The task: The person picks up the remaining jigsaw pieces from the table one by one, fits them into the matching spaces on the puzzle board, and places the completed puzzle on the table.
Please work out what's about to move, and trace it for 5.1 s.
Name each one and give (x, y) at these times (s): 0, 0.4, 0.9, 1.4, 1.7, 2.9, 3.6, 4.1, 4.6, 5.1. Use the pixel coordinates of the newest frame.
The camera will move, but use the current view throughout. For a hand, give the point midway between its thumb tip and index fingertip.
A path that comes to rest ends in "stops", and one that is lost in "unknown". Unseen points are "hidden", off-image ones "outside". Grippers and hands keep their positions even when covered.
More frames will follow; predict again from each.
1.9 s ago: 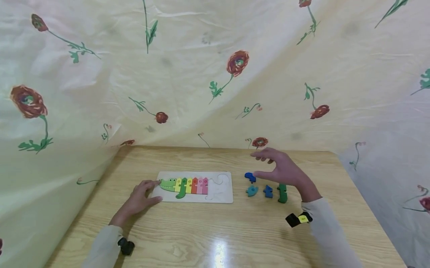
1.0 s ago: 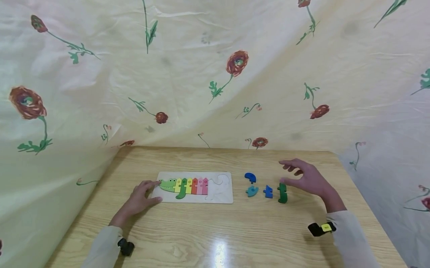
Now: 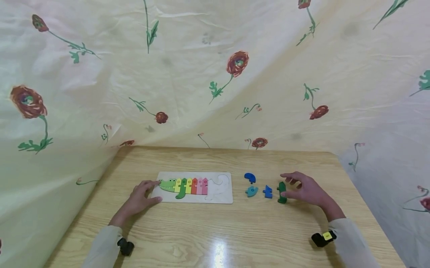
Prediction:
dark green puzzle piece: (282, 192) (282, 192) (282, 192) (282, 192) (283, 192) (285, 190) (281, 181) (273, 178) (263, 175) (254, 174)
right hand: (289, 185) (289, 187) (290, 188) (289, 190) (289, 191) (291, 189) (287, 181) (278, 178) (269, 176) (260, 175)

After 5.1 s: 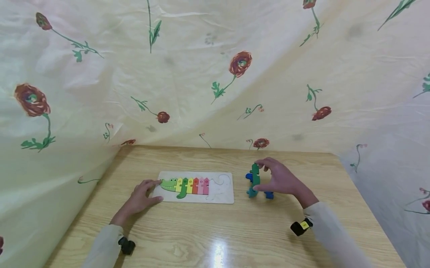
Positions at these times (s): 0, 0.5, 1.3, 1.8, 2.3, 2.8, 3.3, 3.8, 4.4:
dark green puzzle piece: (256, 175) (249, 174) (235, 177) (227, 178) (220, 182) (215, 184) (213, 185) stops
right hand: (261, 175) (255, 175) (241, 177) (233, 179) (226, 182) (220, 186) (219, 187) stops

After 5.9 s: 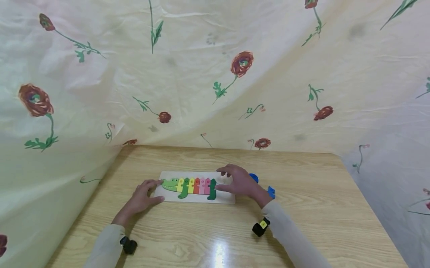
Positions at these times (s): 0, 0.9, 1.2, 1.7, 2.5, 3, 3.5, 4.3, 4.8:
right hand: (223, 180) (262, 175) (272, 178) (280, 186) (277, 193) (277, 194) (277, 194) (277, 193) (273, 187)

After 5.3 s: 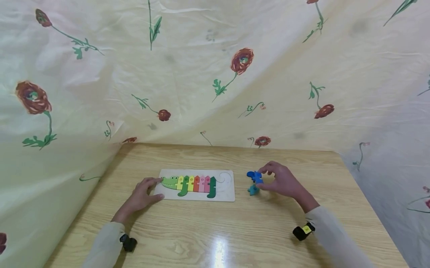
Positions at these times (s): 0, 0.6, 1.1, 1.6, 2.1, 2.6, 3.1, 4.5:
medium blue puzzle piece: (258, 178) (244, 176) (235, 176) (228, 177) (223, 180) (220, 182) (219, 184) (219, 186)
right hand: (264, 180) (251, 178) (241, 178) (234, 180) (229, 183) (226, 186) stops

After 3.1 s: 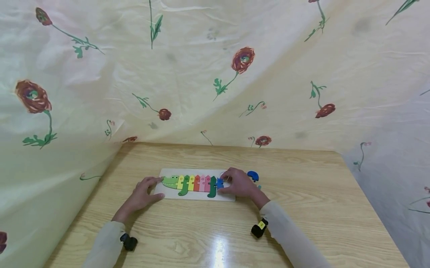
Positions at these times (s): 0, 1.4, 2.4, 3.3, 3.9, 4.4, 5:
right hand: (226, 187) (225, 188) (253, 177) (262, 188) (262, 190) stops

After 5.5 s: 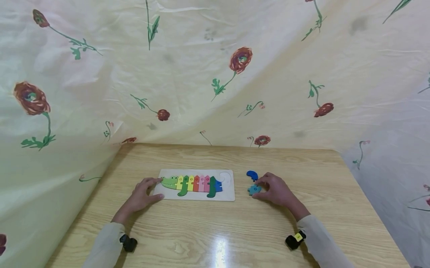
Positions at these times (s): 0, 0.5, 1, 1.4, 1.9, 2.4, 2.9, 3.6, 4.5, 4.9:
turquoise puzzle piece: (255, 190) (256, 187) (253, 181) (247, 177) (239, 175) (232, 179) (229, 180) (227, 182) stops
right hand: (261, 191) (262, 188) (259, 183) (254, 178) (245, 176) (238, 180) (235, 182) (233, 183) stops

